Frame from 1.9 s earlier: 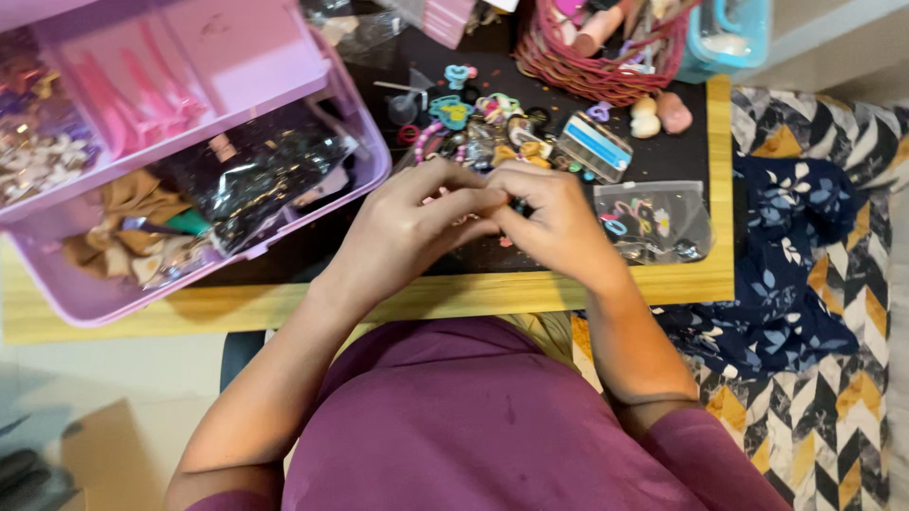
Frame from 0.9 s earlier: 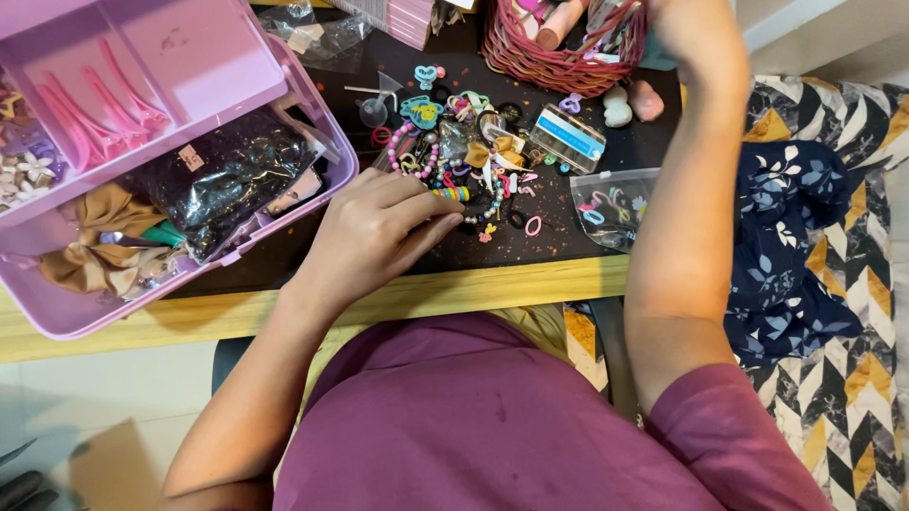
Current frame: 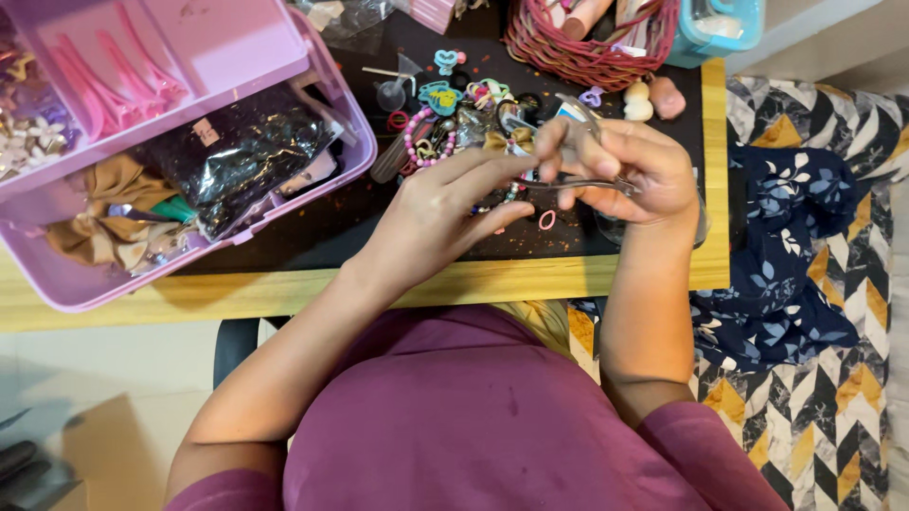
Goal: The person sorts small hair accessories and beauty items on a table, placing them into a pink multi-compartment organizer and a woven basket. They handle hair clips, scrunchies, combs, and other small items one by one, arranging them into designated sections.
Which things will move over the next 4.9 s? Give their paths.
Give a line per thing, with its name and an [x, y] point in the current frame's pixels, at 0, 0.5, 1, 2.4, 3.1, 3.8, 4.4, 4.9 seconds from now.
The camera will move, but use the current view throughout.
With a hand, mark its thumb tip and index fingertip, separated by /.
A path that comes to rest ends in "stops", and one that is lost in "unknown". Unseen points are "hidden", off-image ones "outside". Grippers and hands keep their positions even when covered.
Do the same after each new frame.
bunch of metal manicure tools: [585, 179] [528, 176] [519, 177] [352, 143] [223, 215] [213, 237] [203, 215] [223, 226]
black plastic packet: [244, 153] [244, 153] [244, 153] [244, 153] [264, 141] [238, 140] [255, 142] [255, 138]
left hand: [527, 211]/[530, 159] [482, 197]/[479, 183] [474, 208]/[451, 190] [339, 208]/[284, 147] [186, 249]/[199, 230] [206, 249]/[214, 227] [193, 227]/[196, 208] [200, 242]/[206, 217]
right hand: [615, 129]/[612, 175] [540, 143]/[520, 175] [549, 109]/[503, 177] [366, 146]/[375, 125] [303, 204]/[291, 206] [312, 189]/[203, 164] [289, 201]/[273, 211] [303, 200]/[247, 184]

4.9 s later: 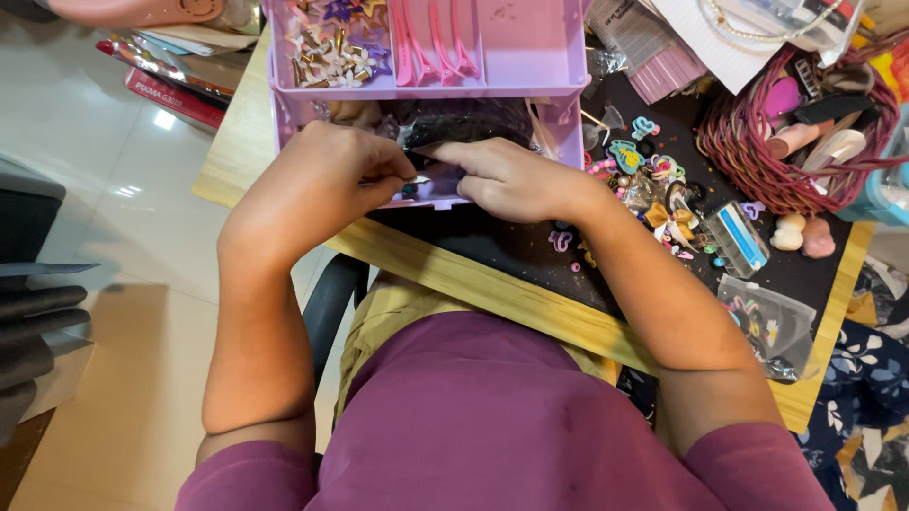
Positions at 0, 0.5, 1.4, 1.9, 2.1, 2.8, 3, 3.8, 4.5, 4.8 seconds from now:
black plastic packet: [462, 124] [464, 120] [488, 129] stops
flat black comb: [832, 108] [832, 108] [832, 108] [832, 108] [821, 116] outside [875, 208] hidden hidden hidden
left hand: [390, 186]/[402, 168] [397, 173]/[393, 151] [467, 179]/[441, 176] [643, 263]/[632, 252] [645, 266]/[640, 255] [633, 251]/[627, 243] [634, 254]/[627, 244] [631, 257]/[627, 250] [638, 255]/[631, 248] [640, 257]/[632, 250]
right hand: [468, 189]/[428, 156] [435, 173]/[411, 148] [571, 244]/[565, 222] [814, 193]/[827, 187] [813, 152]/[818, 117] [907, 163]/outside [865, 214]/[898, 193] [784, 224]/[792, 218] [739, 138]/[748, 119] [743, 130]/[743, 111]

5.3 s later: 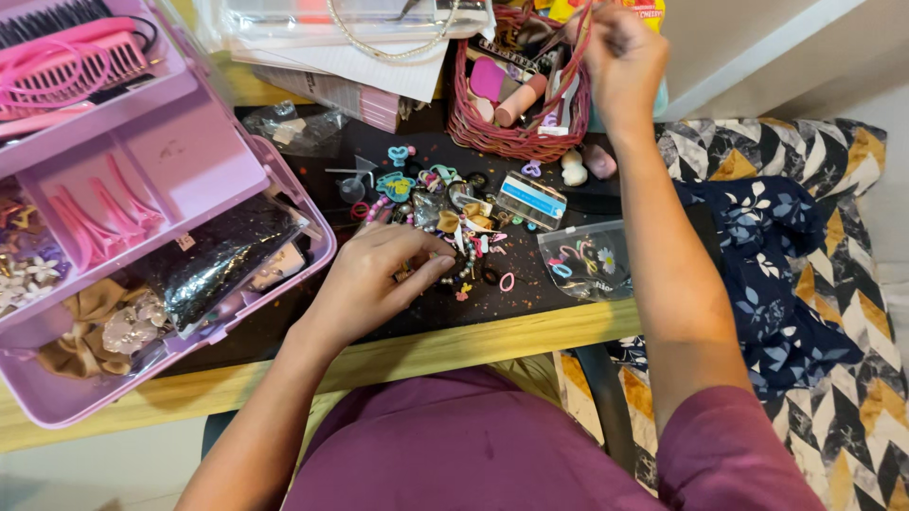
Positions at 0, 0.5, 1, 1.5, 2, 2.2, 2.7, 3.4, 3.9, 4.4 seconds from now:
metal cuticle pusher and tweezers: [560, 38] [677, 103] [499, 191] [467, 201] [435, 208] [412, 208] [291, 214] [247, 305] [265, 300] [266, 298]
left hand: [447, 265]/[440, 259] [455, 252]/[452, 243] [468, 243]/[464, 220] [438, 237]/[450, 228] [425, 247]/[424, 227] [408, 251]/[401, 237] [184, 317]/[179, 311] [210, 302]/[229, 262] [202, 326]/[226, 260] [215, 332]/[191, 279]
right hand: [582, 17]/[585, 17] [638, 123]/[641, 118] [497, 204]/[499, 201] [482, 195]/[471, 186] [443, 213]/[437, 192] [419, 225]/[414, 211] [304, 229]/[289, 214] [291, 305]/[273, 296] [298, 282]/[296, 284] [297, 280]/[295, 278]

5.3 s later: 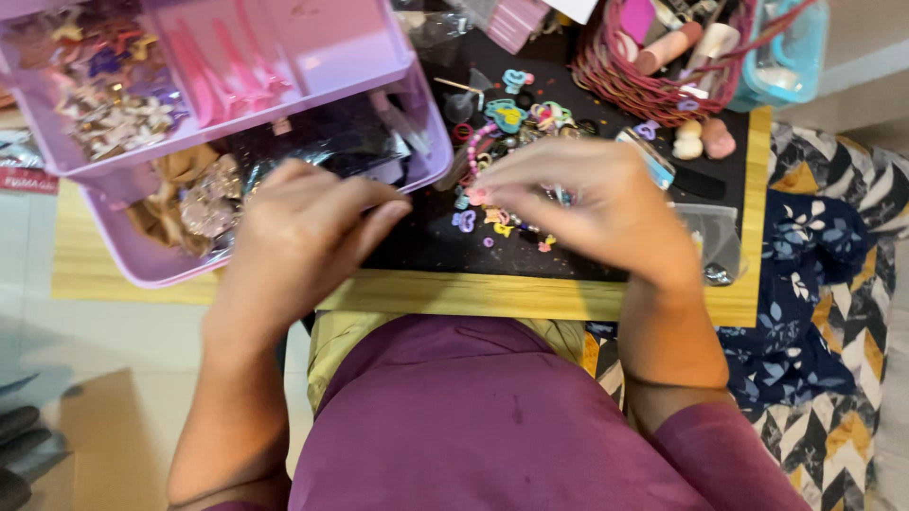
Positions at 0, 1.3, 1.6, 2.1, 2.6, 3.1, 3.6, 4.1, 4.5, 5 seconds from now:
peach lipstick tube: [668, 48] hidden [733, 183] [726, 180] [776, 185] stops
dark red lip gloss tube: hidden hidden hidden hidden hidden hidden hidden hidden [690, 104] [685, 141]
long beige hair clip: hidden hidden hidden hidden hidden hidden [732, 34] [726, 73] [734, 113] [738, 145]
small purple claw clip: hidden hidden hidden hidden hidden hidden [695, 76] [687, 92] [694, 140] [664, 155]
left hand: [399, 204]/[388, 200] [517, 231]/[542, 226] [513, 234]/[541, 228] [532, 223]/[563, 213] [525, 224]/[558, 216] [510, 205]/[555, 185] [522, 212]/[527, 214] [562, 211]/[589, 196] [693, 184]/[718, 139] [663, 167]/[683, 143]

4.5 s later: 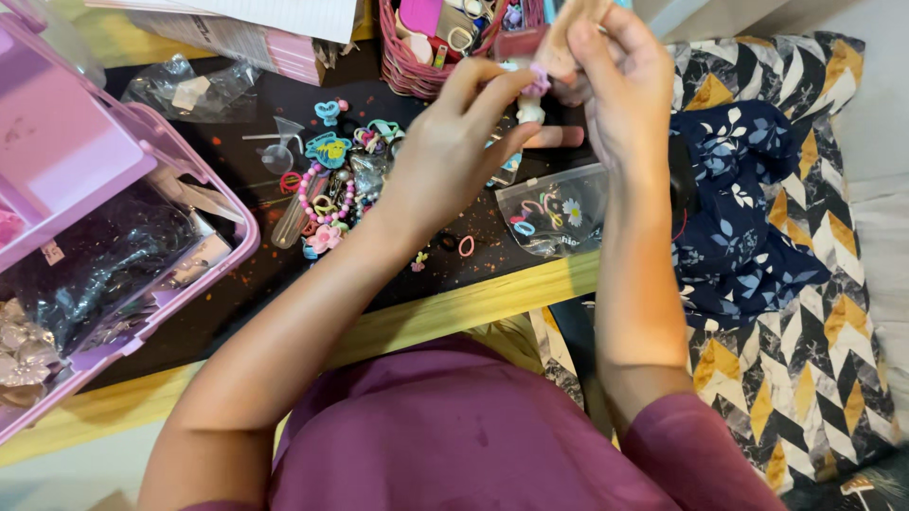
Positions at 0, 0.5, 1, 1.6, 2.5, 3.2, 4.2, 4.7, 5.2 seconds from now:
dark red lip gloss tube: [523, 43] [539, 79] [562, 158] [556, 151] [556, 153] [553, 161] stops
long beige hair clip: [568, 35] [591, 64] [595, 131] [606, 120] hidden hidden hidden hidden hidden
small purple claw clip: [537, 80] [515, 105] [428, 142] [394, 152] [375, 166] [375, 164] [370, 178] [363, 170] hidden
magenta lice comb: [420, 14] [420, 14] [420, 14] hidden hidden hidden outside outside [585, 84]
left hand: [534, 130]/[527, 81] [512, 120]/[514, 91] [433, 162]/[429, 130] [401, 171]/[396, 138] [383, 180]/[380, 145] [380, 181]/[377, 144] [378, 187]/[373, 165] [375, 175]/[369, 159] [365, 195]/[368, 170]
right hand: [584, 30]/[576, 20] [594, 75]/[593, 57] [597, 135]/[593, 125] [604, 132]/[614, 113] [579, 137]/[577, 125] [566, 158]/[561, 146] [421, 19]/outside outside [586, 83]/[618, 56]

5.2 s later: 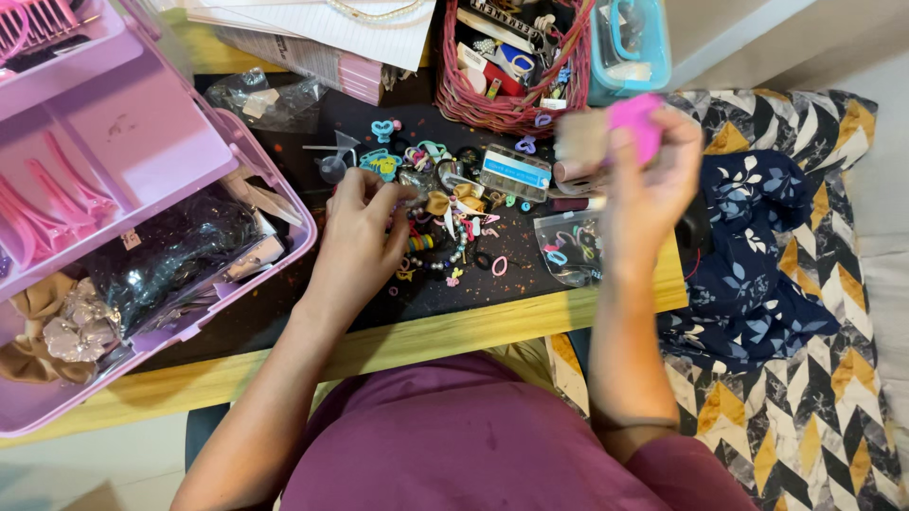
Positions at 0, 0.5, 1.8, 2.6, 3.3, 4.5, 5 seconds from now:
magenta lice comb: [618, 132] [389, 132] [341, 121] stops
pink star hair clip: hidden hidden [594, 21] [227, 195] outside outside outside
left hand: [403, 217]/[409, 193] [395, 207]/[397, 188] [411, 225]/[425, 208] [229, 210]/[192, 162] outside [102, 261]/[92, 277] [332, 215]/[348, 178]
right hand: [614, 130]/[645, 108] [403, 142]/[392, 107] [603, 31]/outside [304, 197]/[300, 172] [82, 197]/[47, 183] [173, 235]/[150, 215] [555, 118]/[551, 103]

